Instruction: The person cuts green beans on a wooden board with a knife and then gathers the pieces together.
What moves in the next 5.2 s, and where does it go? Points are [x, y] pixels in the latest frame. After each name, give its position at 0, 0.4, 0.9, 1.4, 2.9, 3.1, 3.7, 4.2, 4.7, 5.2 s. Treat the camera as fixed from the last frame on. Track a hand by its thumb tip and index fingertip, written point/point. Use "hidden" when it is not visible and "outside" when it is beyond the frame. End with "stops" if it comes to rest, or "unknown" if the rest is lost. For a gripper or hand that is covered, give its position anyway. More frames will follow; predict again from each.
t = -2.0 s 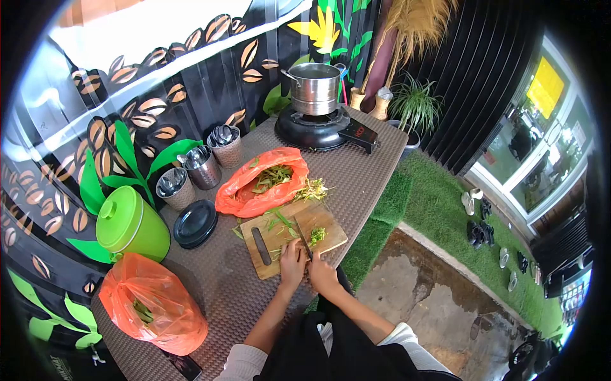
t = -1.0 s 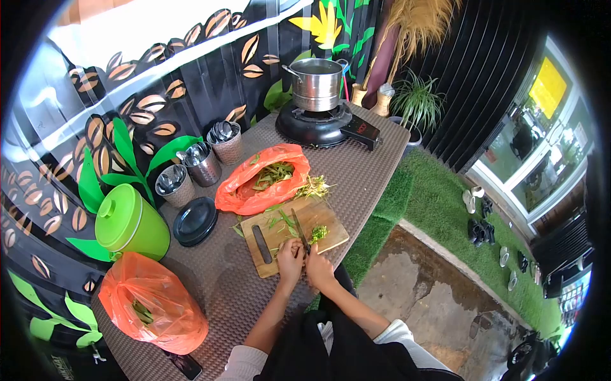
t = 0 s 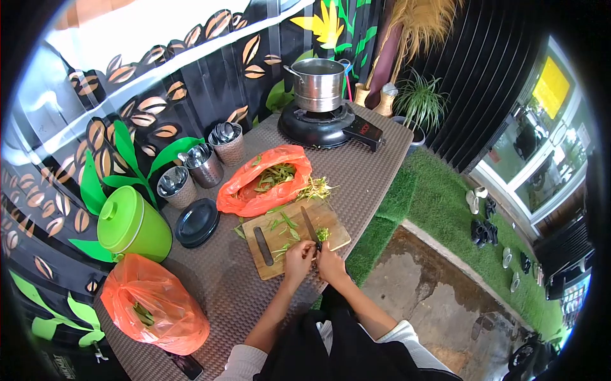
small bunch of green beans: [284, 249] [281, 251] [279, 251] [286, 253] [301, 247] [301, 247] [298, 249] stops
left hand: [313, 246]/[312, 242] [280, 254]/[278, 248] [278, 252]/[276, 250] [282, 249]/[281, 244] [309, 246]/[307, 235] [309, 247]/[307, 236] [310, 245]/[307, 241] stops

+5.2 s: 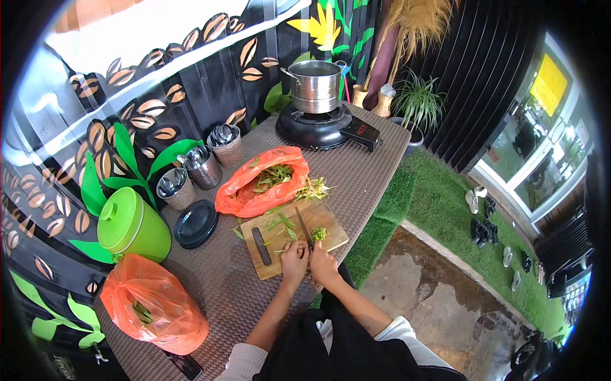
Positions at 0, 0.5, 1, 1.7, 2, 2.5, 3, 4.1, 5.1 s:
left hand: [307, 245]/[304, 242] [307, 242]/[301, 231] [310, 243]/[306, 232] [308, 246]/[308, 243] [304, 245]/[304, 242] [303, 246]/[302, 240] [304, 246]/[302, 243] [305, 244]/[305, 245] [290, 245]/[286, 245]

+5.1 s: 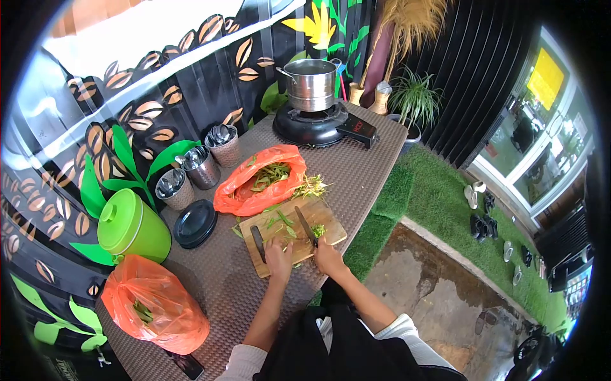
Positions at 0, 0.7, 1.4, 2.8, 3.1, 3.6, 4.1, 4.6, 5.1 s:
small bunch of green beans: [285, 247] [299, 244] stops
left hand: [289, 242]/[284, 242] [304, 240]/[304, 239] [305, 240]/[304, 238] [303, 241]/[299, 238] [304, 243]/[302, 236] [306, 239]/[304, 231] [306, 240]/[304, 238] stops

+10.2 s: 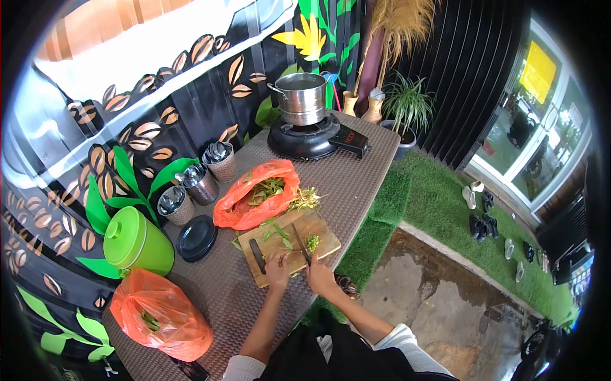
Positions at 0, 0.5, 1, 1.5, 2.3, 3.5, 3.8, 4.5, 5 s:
left hand: [284, 254]/[284, 252] [300, 249]/[300, 247] [300, 252]/[298, 251] [300, 252]/[299, 250] [298, 253]/[298, 250] [296, 256]/[292, 252] [296, 255]/[292, 253] [299, 252]/[297, 249] [303, 254]/[301, 252]

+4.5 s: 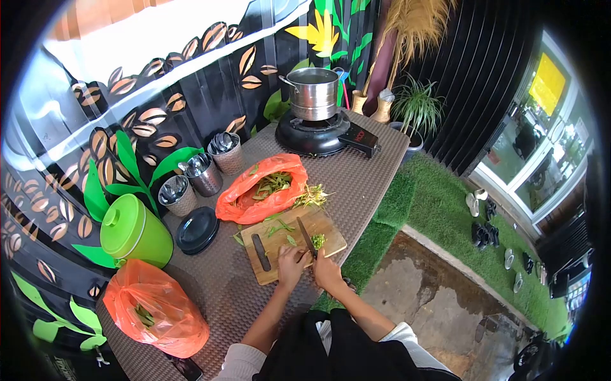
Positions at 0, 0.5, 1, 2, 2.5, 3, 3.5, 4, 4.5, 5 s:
left hand: [305, 250]/[302, 247] [308, 252]/[306, 250] [305, 251]/[304, 249] [286, 231]/[285, 229] [304, 248]/[303, 243] [302, 246]/[300, 239] [304, 251]/[303, 246] stops

